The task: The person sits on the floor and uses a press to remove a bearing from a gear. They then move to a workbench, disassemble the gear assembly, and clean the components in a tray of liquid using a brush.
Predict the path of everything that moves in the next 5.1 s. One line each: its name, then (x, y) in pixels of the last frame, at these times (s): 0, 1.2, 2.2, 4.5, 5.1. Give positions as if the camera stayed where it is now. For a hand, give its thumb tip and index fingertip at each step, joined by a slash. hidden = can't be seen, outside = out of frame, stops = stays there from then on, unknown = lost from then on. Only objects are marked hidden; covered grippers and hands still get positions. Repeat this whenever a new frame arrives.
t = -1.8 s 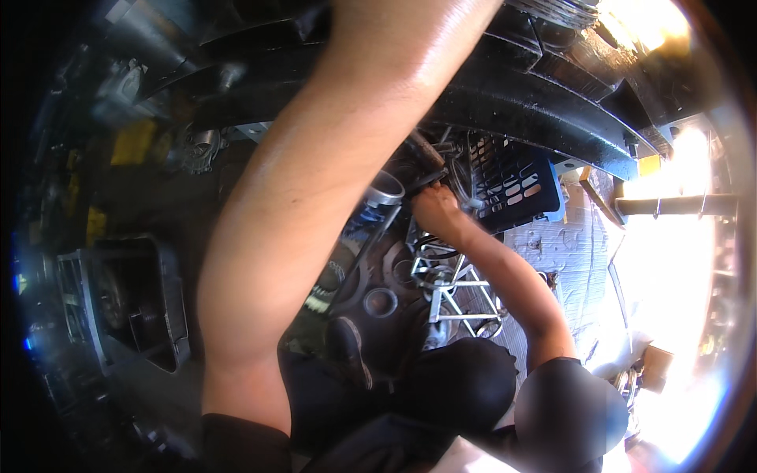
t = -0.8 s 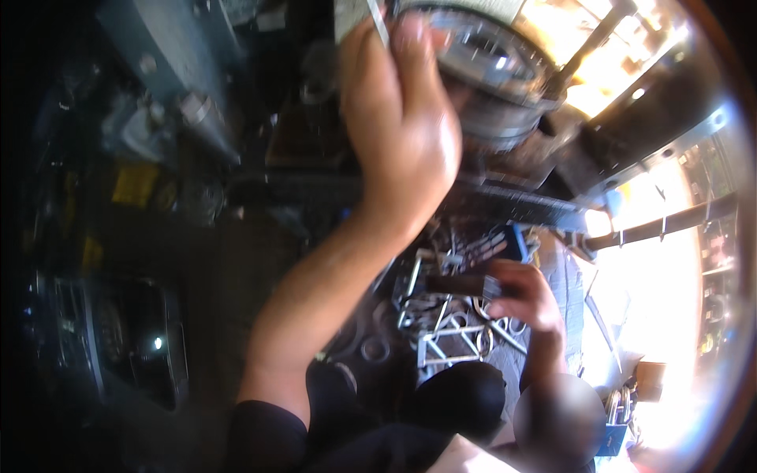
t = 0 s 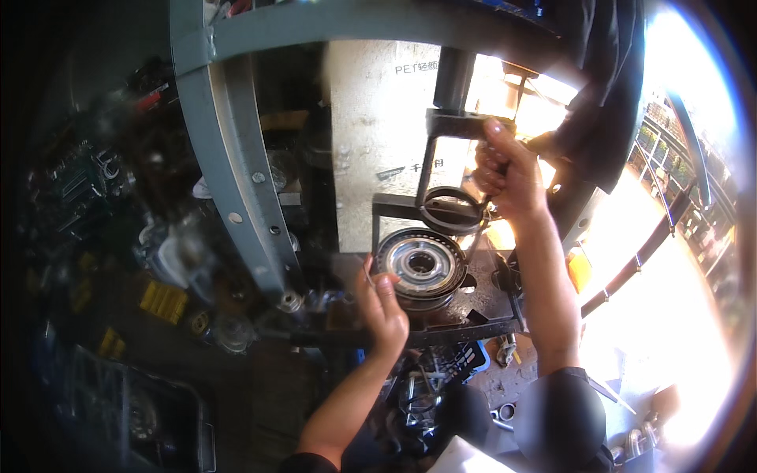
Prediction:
small black press frame with ring base: (461, 169) (434, 159) (440, 159) stops
right hand: (489, 121)/(502, 151) (455, 124)/(469, 153) (470, 146)/(477, 134) (510, 44)/(539, 52) outside

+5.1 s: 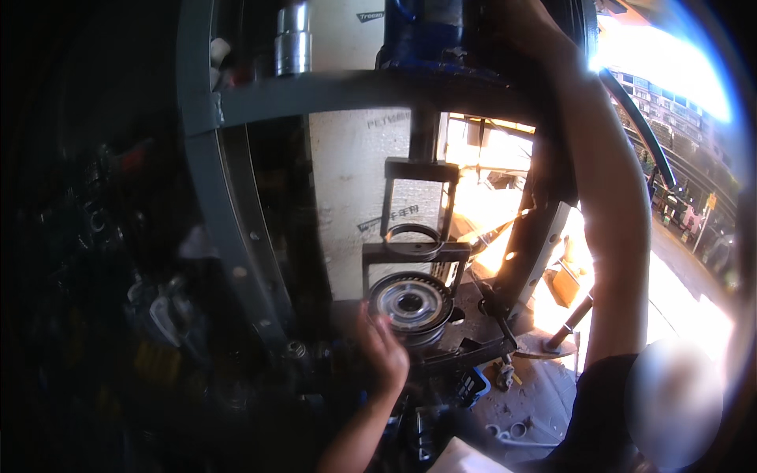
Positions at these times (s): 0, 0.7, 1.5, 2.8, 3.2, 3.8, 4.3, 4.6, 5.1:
small thin screwdriver: hidden (369, 324) (366, 322) (364, 325) (363, 325) (355, 320) (389, 357) (412, 369) (466, 320)
left hand: (379, 319)/(369, 303) (379, 319)/(367, 300) (380, 321)/(368, 301) (379, 323)/(369, 301) (377, 323)/(367, 303) (367, 324)/(370, 304) (386, 352)/(407, 325) (410, 363)/(450, 348) (411, 334)/(411, 325)
right hand: (483, 6)/(486, 23) (559, 140)/(557, 139) (561, 160)/(559, 149) unknown

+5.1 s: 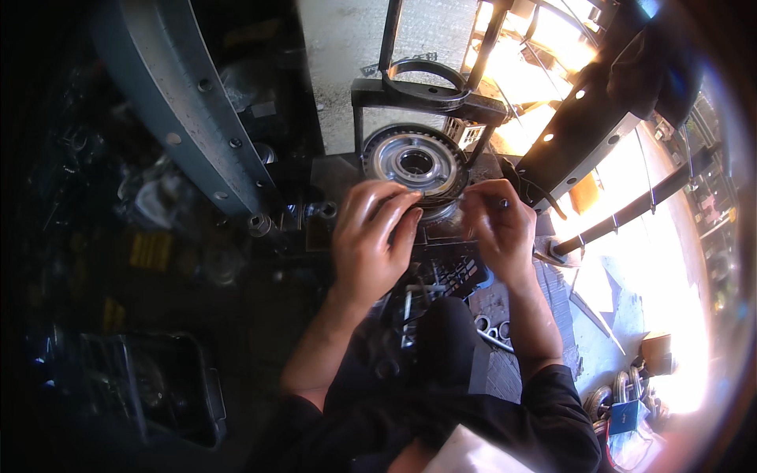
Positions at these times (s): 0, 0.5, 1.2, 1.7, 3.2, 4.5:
round steel toothed gear drum: (414, 166) (416, 164) (419, 163) (417, 161) (416, 187) (415, 169)
small thin screwdriver: (487, 203) (472, 211) (479, 211) (468, 213) hidden hidden
left hand: (412, 209)/(413, 197) (434, 213)/(428, 188) (444, 205)/(424, 192) (450, 207)/(418, 195) (426, 191)/(422, 183) (408, 76)/(359, 45)
right hand: (470, 199)/(472, 193) (458, 207)/(464, 198) (466, 200)/(475, 193) (457, 215)/(471, 204) (420, 168)/(413, 151) unknown

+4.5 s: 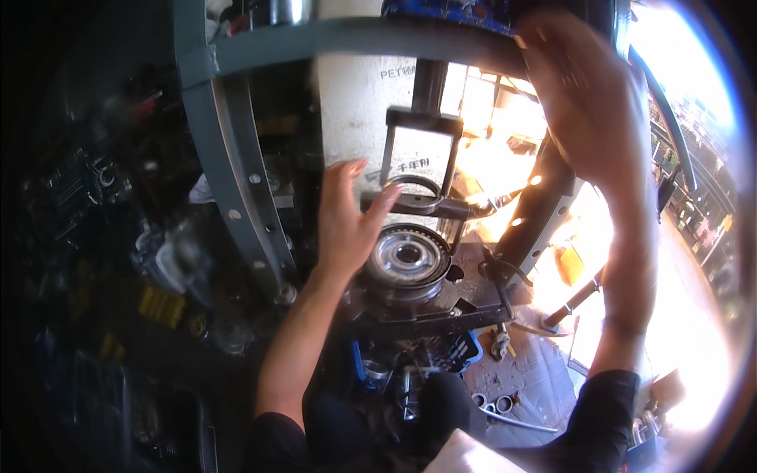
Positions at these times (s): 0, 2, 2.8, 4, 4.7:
small black press frame with ring base: (419, 157) (421, 152) (396, 381) hidden hidden
wide black press frame with ring base: (420, 212) (420, 212) (420, 212) (430, 242) hidden
left hand: (399, 190)/(366, 165) (400, 128)/(404, 157) (379, 379)/(383, 371) (377, 340)/(378, 329) (324, 376)/(321, 370)
right hand: (525, 51)/(518, 31) (473, 24)/(473, 21) (414, 389)/(410, 368) (462, 233)/(475, 217) (423, 357)/(420, 349)

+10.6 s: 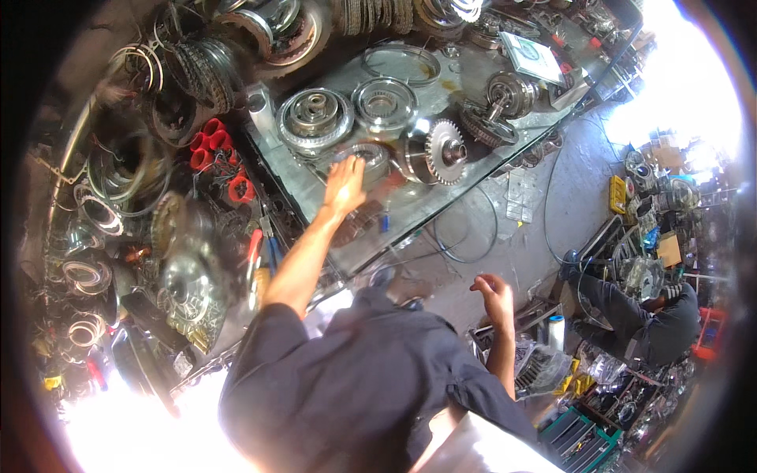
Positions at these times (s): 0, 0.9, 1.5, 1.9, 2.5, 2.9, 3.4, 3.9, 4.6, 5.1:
round steel toothed gear drum: (361, 166) (360, 150) (332, 204) (274, 307) (204, 400) (203, 356) (203, 336) (193, 346) (193, 346) hidden
metal pump housing with black filter: (189, 290) (189, 290) (189, 290) (189, 290) (189, 290) (189, 290) (189, 290) (200, 288) (198, 294) (162, 356)
left hand: (357, 187)/(361, 164) (358, 170)/(356, 147) (330, 220)/(305, 194) (284, 325)/(244, 298) (221, 409)/(201, 399) (209, 357)/(208, 352) (206, 332)/(200, 328) (211, 331)/(214, 321) (215, 323)/(217, 313) (188, 389)/(185, 378)
right hand: (477, 279)/(476, 279) (451, 258)/(454, 252) (404, 210)/(399, 200) (342, 241)/(332, 226) (221, 296)/(225, 262) (235, 308)/(235, 280) (244, 278)/(249, 248) (234, 249)/(243, 242) (233, 258)/(232, 256) (192, 309)/(191, 301)

